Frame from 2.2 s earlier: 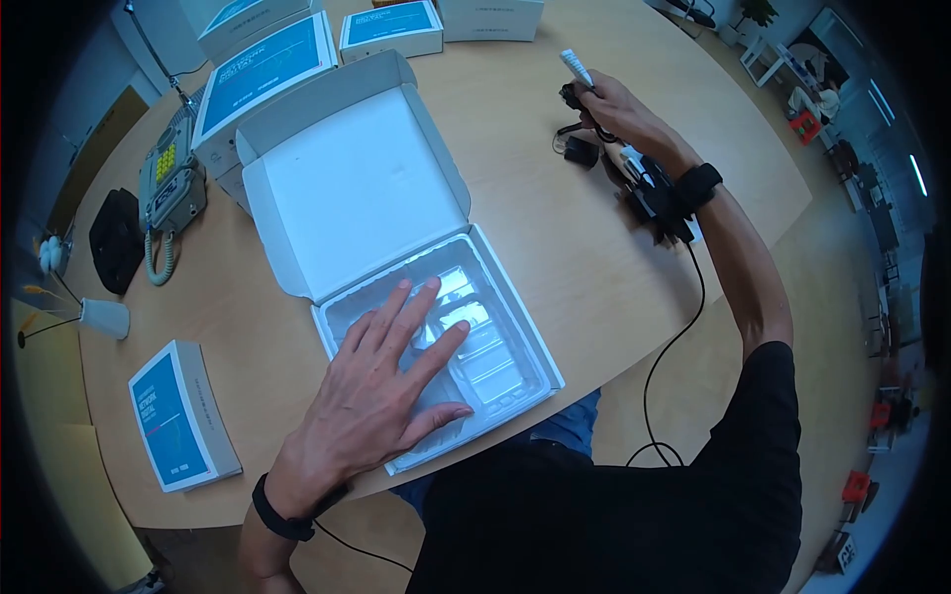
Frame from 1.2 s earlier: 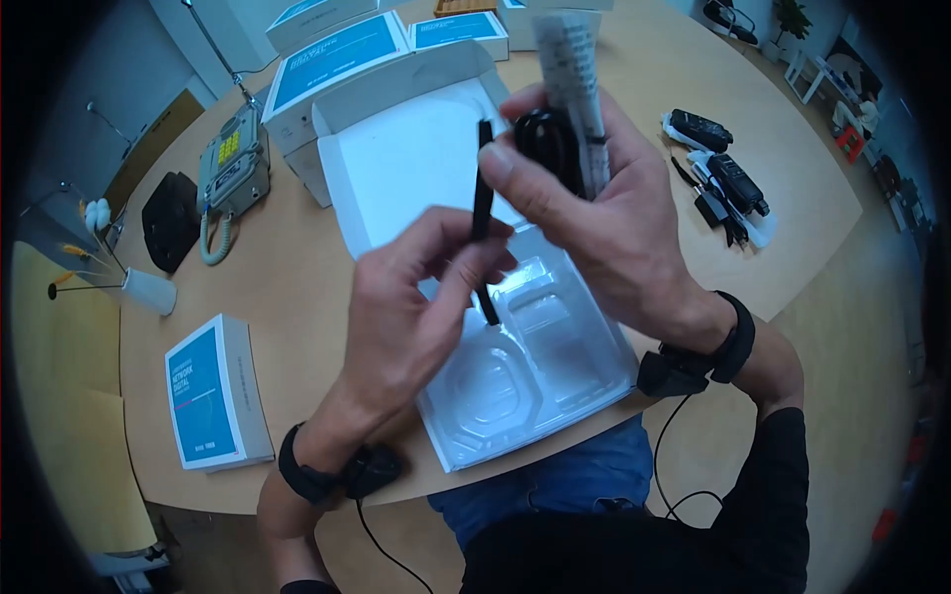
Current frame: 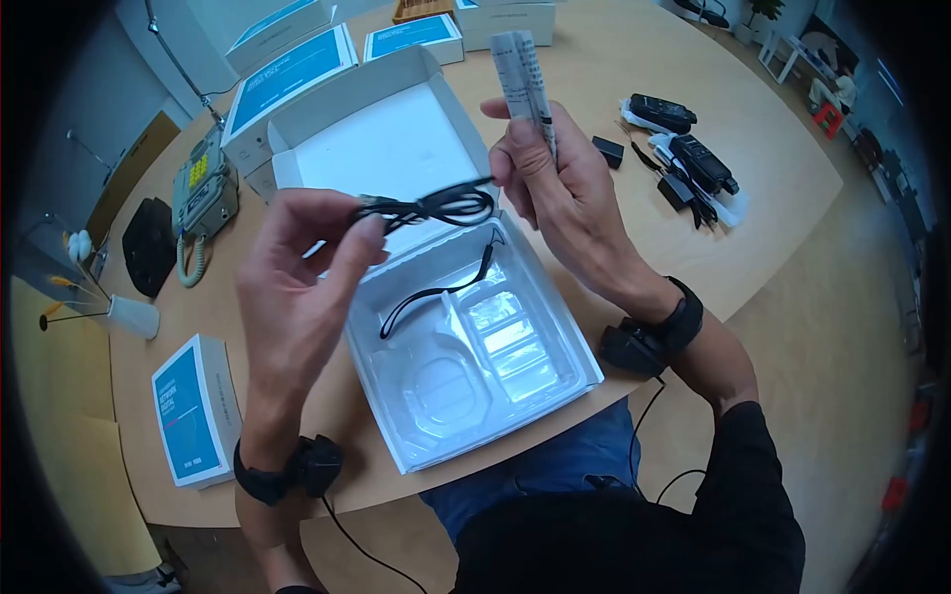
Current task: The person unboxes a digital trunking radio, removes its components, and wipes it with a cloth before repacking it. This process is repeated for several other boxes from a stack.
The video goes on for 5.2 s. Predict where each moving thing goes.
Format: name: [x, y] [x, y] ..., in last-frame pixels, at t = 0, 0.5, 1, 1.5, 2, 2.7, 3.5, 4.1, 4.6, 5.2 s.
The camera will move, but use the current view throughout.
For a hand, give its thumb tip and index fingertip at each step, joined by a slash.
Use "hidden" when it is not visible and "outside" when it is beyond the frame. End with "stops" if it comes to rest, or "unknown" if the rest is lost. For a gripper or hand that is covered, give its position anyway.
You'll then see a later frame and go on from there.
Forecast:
folded printed paper leaflet: [525, 92] [431, 277] [444, 286] [444, 286] [444, 286] [444, 286] [444, 286] [444, 286] [444, 286] hidden
coiled black USB cable: [431, 206] [333, 150] [417, 229] [445, 277] [431, 276] stops
black USB power adapter: [608, 151] [608, 151] [608, 151] [608, 151] [597, 156] [534, 250] [424, 409] [424, 400] stops
black handheld radio: [663, 113] [663, 113] [663, 113] [663, 113] [663, 113] [663, 113] [659, 110] [705, 22] [564, 78] [560, 127]
translucent white plastic bag: [639, 117] [639, 117] [639, 117] [639, 117] [639, 117] [639, 117] [638, 113] [679, 8] [480, 60] [500, 82]
left hand: [372, 226]/[354, 212] [277, 194]/[266, 181] [373, 246]/[362, 236] [415, 313]/[418, 295] [395, 307]/[396, 285] [406, 350]/[398, 318] [459, 455]/[452, 421] [463, 360]/[431, 246] [405, 129]/[404, 126] [444, 153]/[419, 118]
right hand: [529, 114]/[490, 121] [458, 279]/[441, 249] [485, 196]/[495, 166] [484, 291]/[470, 282] [586, 131]/[591, 112] [441, 421]/[438, 394] [651, 129]/[653, 103] [670, 8]/[667, 25] [535, 50]/[517, 69] [517, 113]/[511, 98]

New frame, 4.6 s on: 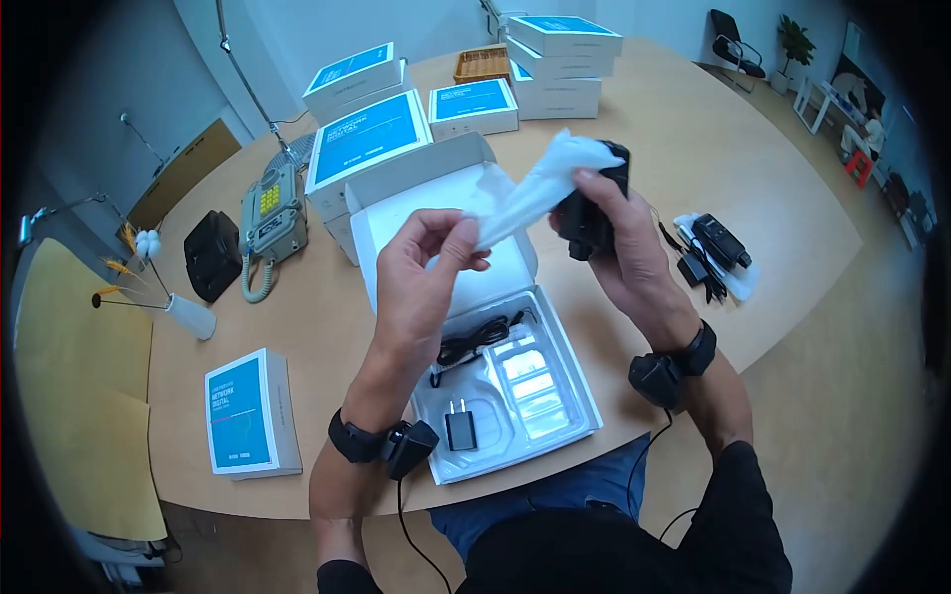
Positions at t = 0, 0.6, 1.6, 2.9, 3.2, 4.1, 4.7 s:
black handheld radio: [597, 200] [592, 241] [595, 239] [523, 286] [531, 273] [551, 275] [564, 291]
translucent white plastic bag: [538, 186] [550, 204] [532, 205] [465, 199] [463, 192] [478, 199] [485, 228]
left hand: [478, 228]/[476, 220] [505, 247]/[488, 218] [493, 248]/[483, 233] [480, 236]/[492, 227] [486, 241]/[491, 226] [490, 290]/[527, 260] [473, 299]/[523, 232]
right hand: [578, 175]/[564, 179] [561, 228]/[557, 203] [567, 223]/[555, 224] [500, 294]/[511, 248] [507, 284]/[529, 207] [506, 301]/[517, 214] [512, 336]/[531, 253]

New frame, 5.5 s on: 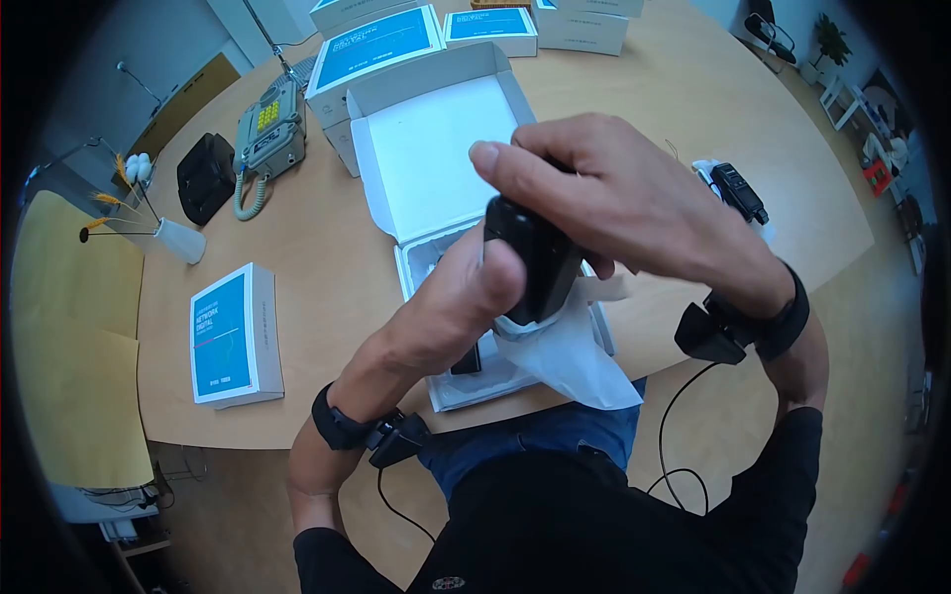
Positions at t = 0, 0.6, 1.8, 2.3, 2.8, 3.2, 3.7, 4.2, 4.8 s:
black handheld radio: [532, 249] [446, 232] [448, 241] [464, 240] [449, 241] [455, 245] [463, 255] [465, 249] [445, 253]
translucent white plastic bag: [572, 349] [463, 332] [473, 318] [487, 302] [473, 301] [477, 302] [465, 288] [453, 263] [438, 278]
left hand: [500, 246]/[581, 239] [372, 186]/[481, 185] [451, 275]/[498, 206] [509, 299]/[472, 179] [504, 294]/[457, 170] [505, 302]/[469, 175] [510, 314]/[481, 178] [495, 294]/[496, 221] [424, 278]/[496, 263]
right hand: [476, 162]/[542, 205] [463, 325]/[464, 294] [507, 238]/[508, 220] [472, 267]/[462, 163] [487, 306]/[481, 278] [497, 298]/[486, 269] [494, 261]/[486, 248] [480, 205]/[485, 183] [479, 263]/[470, 205]

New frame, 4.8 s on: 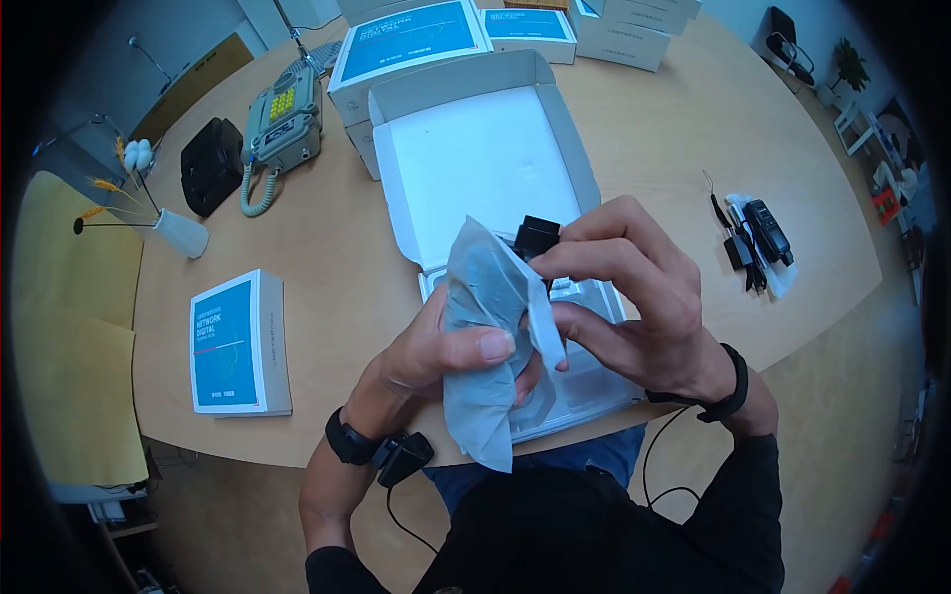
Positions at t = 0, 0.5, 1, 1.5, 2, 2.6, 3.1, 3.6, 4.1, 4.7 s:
black handheld radio: [502, 304] [510, 320] [514, 316] [510, 317] [531, 301] [531, 320] [539, 310] [562, 298] [612, 323] [598, 335]
translucent white plastic bag: [495, 334] [508, 336] [510, 325] [509, 322] [529, 274] [531, 299] [545, 298] [569, 288] [614, 317] [599, 333]
left hand: [486, 342]/[550, 312] [530, 382]/[573, 298] [551, 353]/[538, 250] [523, 347]/[546, 269] [561, 390]/[567, 303] [563, 378]/[566, 310] [563, 363]/[552, 259] [587, 337]/[547, 231] [593, 366]/[574, 234] [606, 389]/[571, 257]
right hand: [538, 319]/[542, 260] [546, 294]/[566, 269] [527, 291]/[547, 264] [564, 288]/[570, 269] [542, 272]/[555, 239] [538, 296]/[528, 203] [599, 233]/[590, 241] [630, 242]/[603, 232] [601, 373]/[606, 263] [633, 355]/[605, 263]

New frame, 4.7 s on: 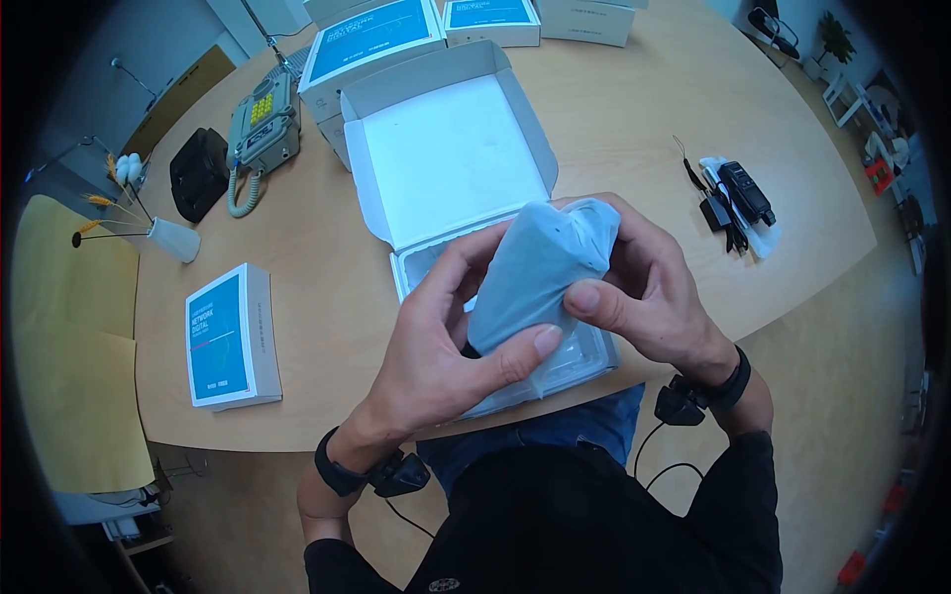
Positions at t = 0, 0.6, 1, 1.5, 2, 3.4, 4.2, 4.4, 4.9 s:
black handheld radio: [538, 282] [548, 299] [557, 291] [524, 268] [540, 264] [547, 313] stops
translucent white plastic bag: [538, 279] [559, 293] [563, 289] [525, 266] [542, 262] [545, 307] stops
left hand: [553, 337]/[516, 214] [527, 321]/[559, 222] [521, 327]/[542, 218] [517, 294]/[499, 210] [546, 359]/[500, 230] [546, 398]/[542, 316] [524, 368]/[502, 284] [499, 334]/[482, 263] [485, 307]/[479, 252]
right hand: [571, 296]/[545, 215] [562, 259]/[538, 233] [608, 231]/[592, 216] [521, 292]/[545, 204] [528, 255]/[524, 201] [571, 272]/[552, 255] [607, 249]/[582, 239] [602, 254]/[578, 241] [593, 262]/[581, 233]

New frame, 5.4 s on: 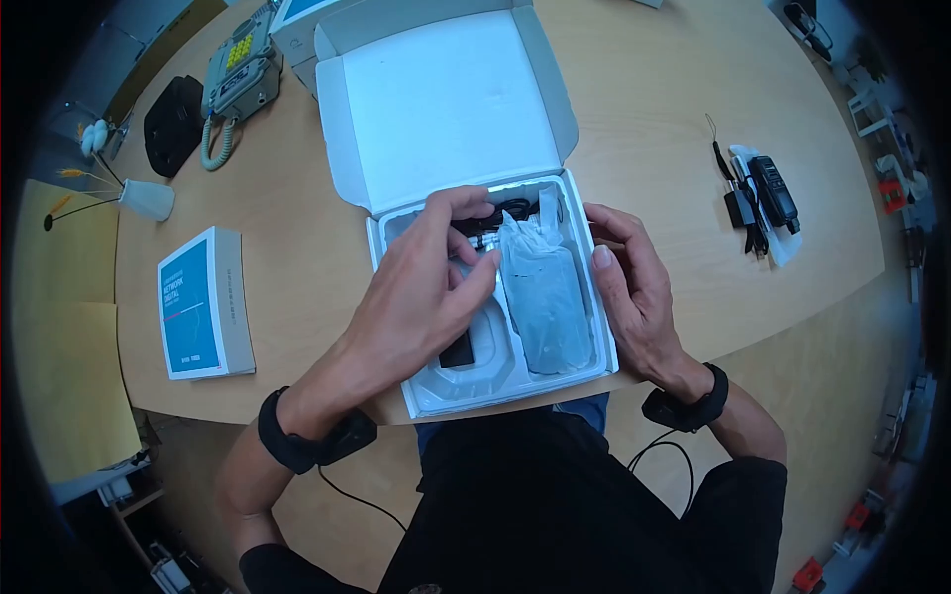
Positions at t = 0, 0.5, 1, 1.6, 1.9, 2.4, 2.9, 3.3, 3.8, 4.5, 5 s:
white and blue cardboard radio box: [468, 193] [468, 193] [468, 193] [468, 193] [468, 193] [468, 193] [473, 218] [491, 240] [508, 318] [485, 316] [465, 273]
left hand: [493, 256]/[486, 200] [506, 233]/[514, 187] [488, 236]/[497, 190] [516, 252]/[534, 221] [515, 257]/[553, 236] [295, 268]/[292, 212] [340, 226]/[343, 211] [353, 253]/[360, 245] [420, 394]/[400, 242] [451, 421]/[438, 369] [350, 346]/[302, 215]
right hand: [598, 251]/[584, 213] [600, 252]/[587, 211] [601, 254]/[592, 212] [553, 349]/[547, 314] [552, 348]/[545, 311] [652, 261]/[638, 214] [592, 168]/[574, 129] [632, 246]/[613, 172] [616, 306]/[605, 228] [566, 407]/[573, 372] [596, 338]/[652, 195]

